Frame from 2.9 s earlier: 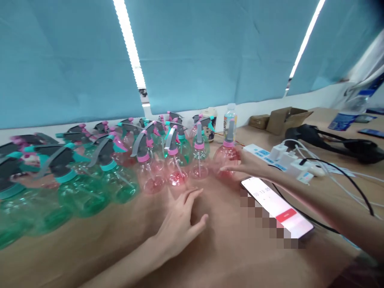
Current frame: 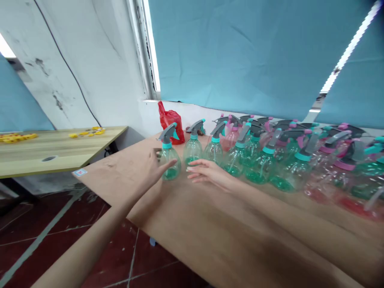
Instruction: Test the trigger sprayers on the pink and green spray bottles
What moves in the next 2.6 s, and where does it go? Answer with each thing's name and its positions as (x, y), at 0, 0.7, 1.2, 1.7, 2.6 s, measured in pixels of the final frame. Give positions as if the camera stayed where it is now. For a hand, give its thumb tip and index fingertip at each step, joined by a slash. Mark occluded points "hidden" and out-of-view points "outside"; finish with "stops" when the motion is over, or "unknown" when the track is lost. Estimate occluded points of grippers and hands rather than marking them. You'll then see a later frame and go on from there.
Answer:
green spray bottle with grey trigger head: (170, 162) (298, 210) (328, 212) stops
left hand: (177, 162)/(164, 153) (312, 216)/(274, 184) outside outside outside
right hand: (188, 168)/(187, 166) (327, 248)/(317, 207) outside outside outside

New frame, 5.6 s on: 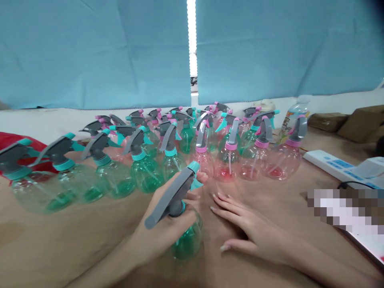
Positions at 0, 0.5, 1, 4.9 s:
left hand: (193, 206)/(203, 183) (184, 206)/(191, 194) (188, 205)/(200, 181) unknown
right hand: (225, 253)/(212, 206) (226, 253)/(212, 206) (225, 232)/(216, 199) (226, 230)/(217, 199)

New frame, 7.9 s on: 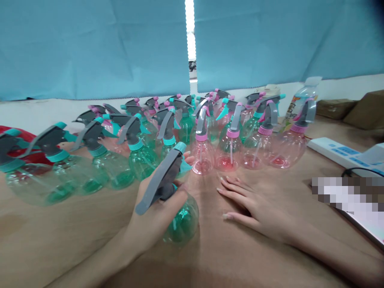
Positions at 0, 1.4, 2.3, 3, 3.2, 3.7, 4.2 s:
left hand: (186, 187)/(191, 171) (184, 183)/(192, 164) (186, 185)/(188, 184) (186, 184)/(192, 160) (188, 184)/(191, 159) (187, 187)/(184, 179) (187, 185)/(188, 174)

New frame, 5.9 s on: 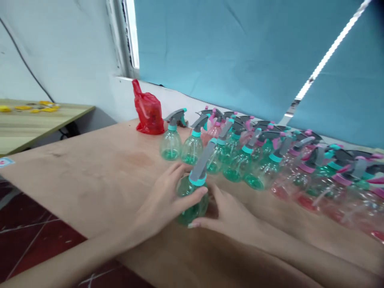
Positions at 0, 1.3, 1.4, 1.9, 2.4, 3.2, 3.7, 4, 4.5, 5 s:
green spray bottle with grey trigger head: (193, 199) (149, 142) (149, 142) (149, 141) (149, 135) stops
green spray bottle with grey trigger head: (171, 145) (171, 145) (171, 145) (168, 145) (171, 175) (278, 233) (300, 218) (303, 217) (307, 216) (308, 216)
left hand: (205, 188)/(200, 177) (150, 125)/(148, 120) (150, 125)/(148, 120) (145, 129)/(141, 122) (176, 165)/(168, 142) (315, 202)/(316, 188) (320, 191)/(325, 185) unknown
right hand: (192, 225)/(195, 187) (158, 140)/(171, 132) (157, 138)/(170, 134) (162, 141)/(166, 138) (163, 172)/(176, 152) (280, 249)/(271, 203) (298, 251)/(282, 211) (300, 251)/(282, 211) (299, 248)/(282, 211) (299, 242)/(283, 212)

